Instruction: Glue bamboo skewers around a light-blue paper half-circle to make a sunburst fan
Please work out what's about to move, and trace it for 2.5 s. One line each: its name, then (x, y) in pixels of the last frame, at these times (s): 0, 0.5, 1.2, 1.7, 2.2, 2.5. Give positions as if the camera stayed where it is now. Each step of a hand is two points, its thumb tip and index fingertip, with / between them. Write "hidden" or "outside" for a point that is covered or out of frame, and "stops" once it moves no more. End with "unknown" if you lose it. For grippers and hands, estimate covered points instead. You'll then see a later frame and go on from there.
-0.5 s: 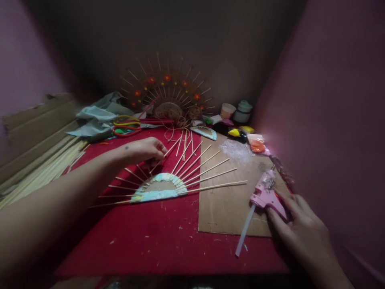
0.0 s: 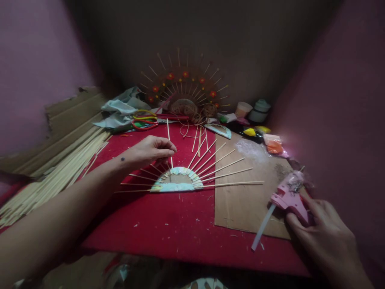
pink hot glue gun: (289, 197) (266, 198) (192, 174) (190, 176) (193, 178) (195, 179)
short bamboo skewer: (170, 144) (165, 143) (154, 139) stops
left hand: (175, 154)/(175, 155) (171, 152)/(172, 152) (163, 147)/(167, 147) stops
right hand: (292, 208)/(296, 193) (240, 207)/(226, 208) (184, 181)/(192, 201) (183, 182)/(194, 204) unknown

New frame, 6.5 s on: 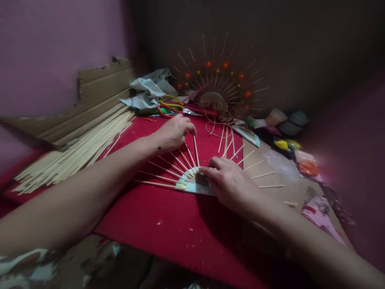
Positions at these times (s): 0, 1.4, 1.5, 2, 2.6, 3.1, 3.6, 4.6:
short bamboo skewer: (221, 140) (221, 140) (221, 140) (221, 140) (221, 140) (221, 140) (221, 140) (213, 116)
left hand: (184, 133)/(194, 137) (199, 163)/(198, 164) (199, 162)/(198, 164) (200, 162)/(198, 163) (200, 163)/(198, 166) (204, 156)/(204, 156) (221, 142)/(217, 139) (209, 142)/(205, 136)
right hand: (210, 178)/(203, 180) (208, 172)/(205, 176) (208, 171)/(206, 173) (203, 168)/(199, 171) (201, 167)/(203, 171) (278, 166)/(284, 174) (285, 170)/(284, 178) (307, 168)/(304, 184)

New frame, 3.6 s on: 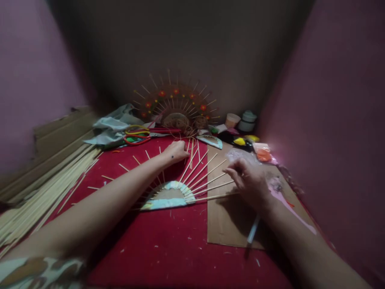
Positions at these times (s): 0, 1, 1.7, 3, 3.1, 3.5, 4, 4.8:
pink hot glue gun: (276, 190) (276, 190) (276, 190) hidden hidden (190, 189) (187, 191) (185, 191)
short bamboo skewer: (187, 151) (153, 139) (159, 152) (115, 140) (118, 141) (127, 142) stops
left hand: (189, 154)/(186, 152) (161, 160)/(158, 156) (167, 164)/(164, 164) (130, 140)/(126, 145) (134, 142)/(130, 146) (142, 145)/(139, 149) stops
right hand: (228, 166)/(230, 173) (238, 160)/(243, 173) (240, 160)/(244, 167) unknown

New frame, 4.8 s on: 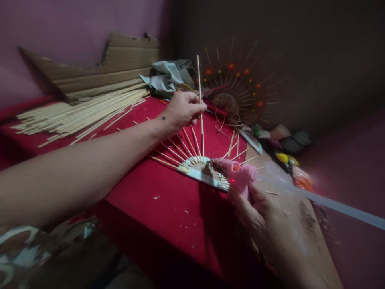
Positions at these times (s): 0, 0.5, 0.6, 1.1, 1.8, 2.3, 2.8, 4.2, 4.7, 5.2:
pink hot glue gun: (239, 175) (243, 178) (245, 178) (275, 201) (301, 222) (300, 222) hidden (306, 220) stops
short bamboo skewer: (200, 95) (200, 95) (201, 95) (209, 118) (211, 134) (209, 135) (209, 138) stops
left hand: (205, 108)/(204, 110) (206, 109)/(204, 111) (206, 110)/(205, 112) (212, 131)/(214, 120) (214, 144)/(218, 125) (211, 143)/(216, 130) (211, 144)/(218, 135) (207, 141)/(209, 142) (209, 153)/(208, 155) (209, 153)/(207, 156)
right hand: (239, 177)/(224, 173) (241, 181)/(230, 198) (242, 181)/(231, 199) unknown

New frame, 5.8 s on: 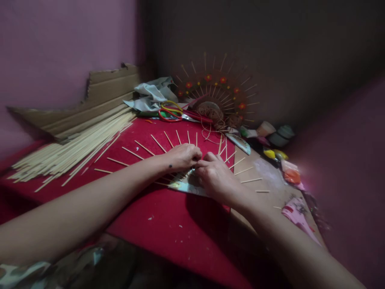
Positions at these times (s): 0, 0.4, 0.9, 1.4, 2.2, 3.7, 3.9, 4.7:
pink hot glue gun: (295, 213) (295, 213) (295, 213) (295, 213) (295, 213) (295, 213) (295, 213) (327, 223)
short bamboo skewer: (220, 145) (220, 145) (220, 145) (220, 145) (211, 149) (215, 144) (209, 150) (202, 138)
left hand: (198, 163)/(197, 166) (198, 155)/(198, 158) (213, 149)/(211, 149) (220, 146)/(214, 141) (201, 153)/(194, 158) (216, 144)/(209, 143) (210, 149)/(206, 144) (204, 140)/(200, 140)
right hand: (201, 176)/(199, 184) (210, 197)/(209, 204) (266, 173)/(265, 181) (291, 174)/(277, 177) (278, 175)/(272, 183) (320, 193)/(319, 204) (333, 253)/(324, 242) (302, 226)/(299, 198)

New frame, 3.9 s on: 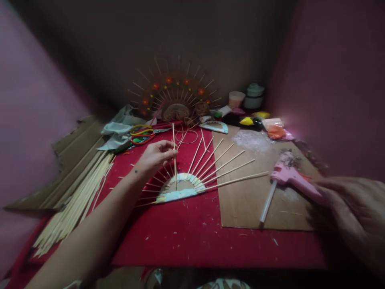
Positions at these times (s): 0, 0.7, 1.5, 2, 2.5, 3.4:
pink hot glue gun: (288, 173) (290, 175) (193, 185) (195, 183) (197, 189) (198, 188)
short bamboo skewer: (175, 156) (161, 150) (157, 149) stops
left hand: (179, 153)/(176, 149) (168, 148)/(166, 149) stops
right hand: (317, 198)/(313, 188) (273, 187)/(267, 160) (184, 194)/(174, 177) (187, 193)/(176, 177) (190, 199)/(178, 179) (190, 200)/(179, 179)

